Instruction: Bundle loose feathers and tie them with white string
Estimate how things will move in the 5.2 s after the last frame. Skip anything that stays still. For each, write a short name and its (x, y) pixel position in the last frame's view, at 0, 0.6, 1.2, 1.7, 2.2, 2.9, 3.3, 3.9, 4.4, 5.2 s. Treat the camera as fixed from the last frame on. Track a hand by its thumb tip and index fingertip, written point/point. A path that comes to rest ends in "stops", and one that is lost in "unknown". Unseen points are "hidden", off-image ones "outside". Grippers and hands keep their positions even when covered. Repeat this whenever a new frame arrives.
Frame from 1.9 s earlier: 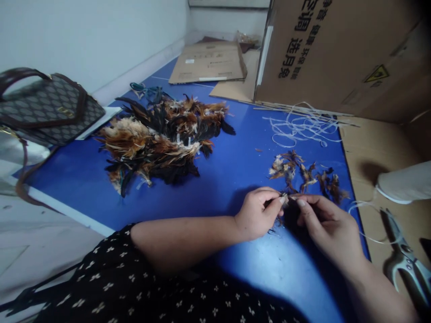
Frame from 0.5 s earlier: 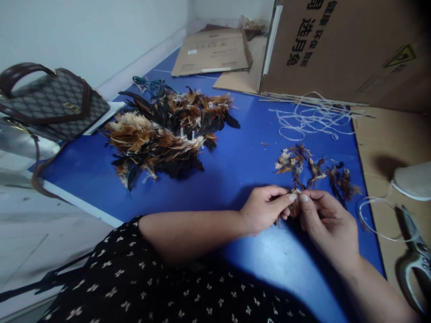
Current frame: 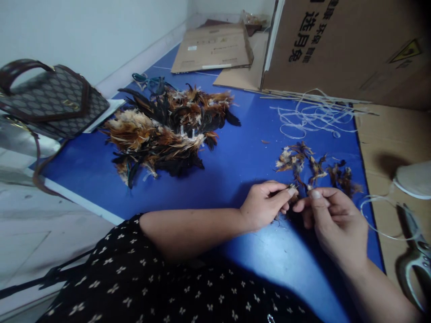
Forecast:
small bundle of brown feathers: (291, 197) (294, 197) (293, 198) (292, 198) (294, 207) (294, 213) (299, 217) (290, 211) (288, 210) (283, 186)
left hand: (301, 190)/(295, 201) (307, 191)/(297, 203) (305, 194)/(296, 203) (305, 194)/(297, 202) (314, 205)/(300, 211) (318, 215)/(304, 221) (321, 219)/(302, 226) (308, 201)/(300, 212) (317, 195)/(302, 208) (290, 168)/(293, 173)
right hand: (310, 190)/(307, 196) (299, 197)/(291, 211) (303, 200)/(299, 191) (305, 199)/(303, 190) (305, 200)/(303, 197) (308, 209)/(300, 197) (308, 207)/(301, 210) (304, 206)/(296, 194) (314, 166)/(321, 163) (290, 182)/(291, 185)

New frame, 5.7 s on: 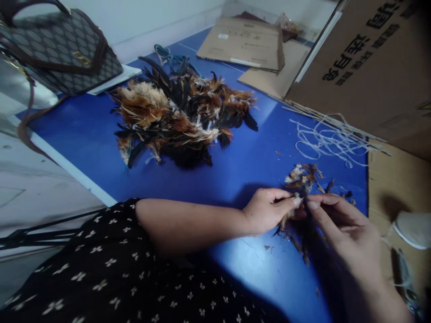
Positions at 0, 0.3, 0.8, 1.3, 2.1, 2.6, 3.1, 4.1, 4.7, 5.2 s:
small bundle of brown feathers: (292, 210) (292, 217) (291, 222) (286, 215) (288, 214) (289, 212) (289, 210) (298, 232) (301, 232) (295, 223)
left hand: (313, 203)/(303, 208) (324, 211)/(303, 218) (320, 213)/(308, 222) (306, 203)/(300, 212) (306, 204)/(300, 212) (309, 192)/(297, 207) (313, 199)/(300, 205) (324, 242)/(309, 240) (330, 245)/(310, 239) (321, 221)/(309, 225)
right hand: (308, 205)/(307, 199) (308, 205)/(306, 205) (306, 208)/(302, 205) (349, 197)/(345, 192) (344, 193)/(342, 195) (306, 216)/(302, 210) (308, 214)/(304, 205) (300, 199)/(289, 187) (308, 169)/(309, 170) (323, 167)/(324, 171)

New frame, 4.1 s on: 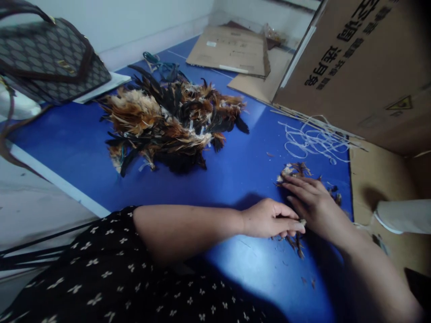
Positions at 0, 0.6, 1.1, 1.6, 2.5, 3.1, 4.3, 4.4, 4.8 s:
small bundle of brown feathers: (292, 228) (294, 228) (289, 220) (285, 216) (284, 218) (288, 223) (281, 205) (288, 209) (288, 222)
left hand: (315, 234)/(302, 235) (321, 237)/(303, 233) (312, 215)/(302, 221) (302, 205)/(304, 216) (301, 210)/(302, 216) (313, 220)/(295, 227) (296, 196)/(293, 206) (306, 208)/(299, 215) (309, 216)/(303, 225)
right hand: (292, 196)/(282, 185) (298, 168)/(299, 169) (309, 165)/(312, 169) (305, 208)/(304, 206) (319, 223)/(318, 221) (304, 220)/(302, 217) (309, 218)/(309, 219) (312, 216)/(312, 217) (312, 220)/(313, 209)

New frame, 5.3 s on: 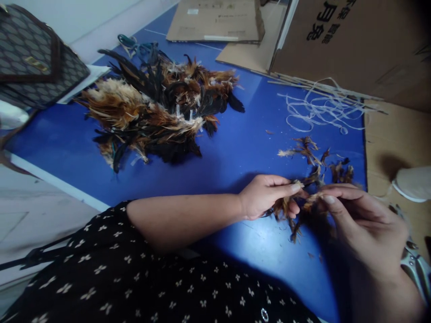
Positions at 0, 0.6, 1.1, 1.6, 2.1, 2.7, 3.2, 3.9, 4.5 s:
small bundle of brown feathers: (287, 199) (293, 205) (293, 207) (294, 210) (296, 208) (285, 187) (295, 197) (293, 197) (293, 200)
loose brown feather with cream tip: (286, 153) (286, 153) (286, 153) (286, 153) (286, 153) (307, 161) hidden hidden hidden
left hand: (305, 187)/(305, 195) (314, 194)/(302, 208) (318, 202)/(298, 211) (323, 205)/(306, 210) (315, 203)/(307, 209) (303, 173)/(299, 183) (308, 185)/(305, 186) (310, 190)/(305, 194) (317, 198)/(298, 208)
right hand: (322, 197)/(323, 193) (308, 202)/(308, 201) (309, 207)/(309, 204) (310, 205)/(305, 195) (308, 172)/(304, 169) (308, 167)/(312, 171) (298, 191)/(295, 195) (303, 194)/(307, 188) (306, 192)/(306, 190)

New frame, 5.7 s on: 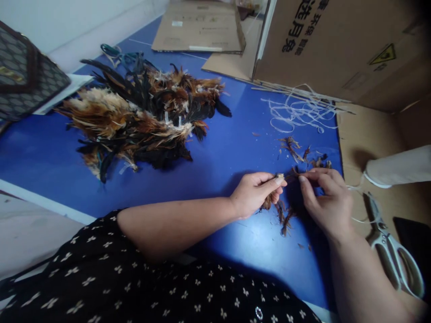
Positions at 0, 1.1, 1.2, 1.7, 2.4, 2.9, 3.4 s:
small bundle of brown feathers: (273, 190) (280, 188) (278, 188) (274, 188) (278, 195) (292, 203) (289, 205)
left hand: (286, 177)/(285, 186) (292, 182)/(291, 184) (292, 181)/(292, 182) (289, 179)/(287, 183) (293, 188)/(291, 192) (298, 201)/(281, 213) (302, 201)/(292, 207)
right hand: (301, 177)/(298, 178) (304, 182)/(304, 177) (299, 184)/(298, 178) (306, 183)/(298, 179) (323, 177)/(318, 179) (299, 192)/(289, 191) (298, 188)/(293, 191)

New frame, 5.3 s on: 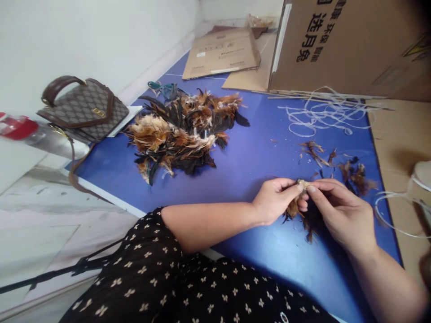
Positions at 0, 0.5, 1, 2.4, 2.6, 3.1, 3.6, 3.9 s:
small bundle of brown feathers: (296, 197) (297, 198) (298, 200) (299, 212) (297, 209) (295, 206) (302, 198) (310, 203)
left hand: (311, 184)/(305, 195) (311, 186)/(306, 198) (313, 187)/(308, 194) (325, 204)/(313, 214) (324, 204)/(313, 209) (312, 196)/(309, 203) (314, 186)/(317, 188) (324, 195)/(327, 202)

